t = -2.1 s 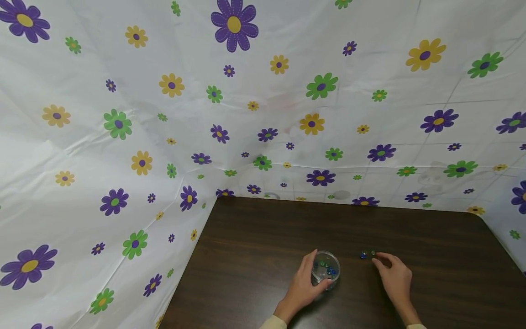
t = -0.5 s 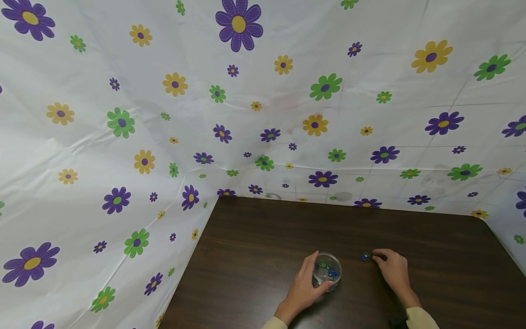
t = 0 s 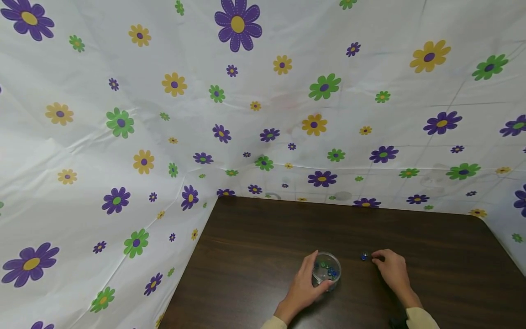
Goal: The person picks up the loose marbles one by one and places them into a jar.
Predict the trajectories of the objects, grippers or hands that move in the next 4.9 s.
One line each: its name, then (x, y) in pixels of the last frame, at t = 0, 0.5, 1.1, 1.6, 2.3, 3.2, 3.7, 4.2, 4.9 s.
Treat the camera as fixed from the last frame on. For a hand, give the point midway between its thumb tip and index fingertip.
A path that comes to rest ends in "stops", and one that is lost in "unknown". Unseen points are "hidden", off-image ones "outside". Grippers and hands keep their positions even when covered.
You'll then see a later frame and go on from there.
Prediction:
small green glass marble: (373, 257) (374, 256) (362, 254) (343, 258) (329, 263) hidden hidden hidden hidden
right hand: (379, 260) (379, 259) (368, 257) (348, 263) (333, 267) (333, 266) (339, 264) (362, 258) (373, 257)

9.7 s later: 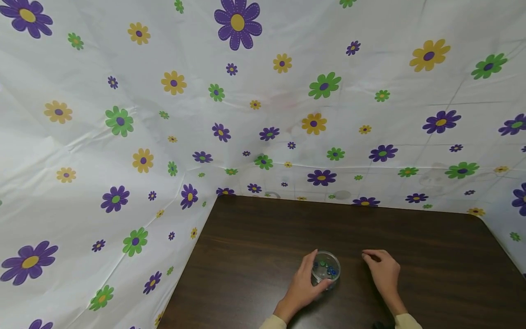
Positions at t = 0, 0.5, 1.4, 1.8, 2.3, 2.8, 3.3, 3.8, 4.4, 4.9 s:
blue glass marble: (362, 253) (359, 249) (330, 259) (328, 261) hidden hidden hidden hidden hidden hidden
right hand: (368, 255) (364, 251) (334, 261) (333, 262) (332, 262) (333, 262) (335, 261) (348, 257) (367, 254) (375, 254)

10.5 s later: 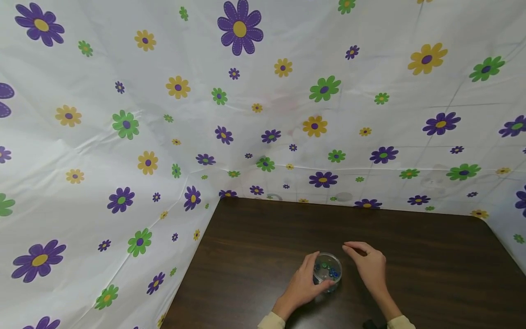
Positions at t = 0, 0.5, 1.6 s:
dark clear glass marble: (344, 246) (331, 255) (326, 263)
right hand: (350, 246) (337, 257) (331, 264)

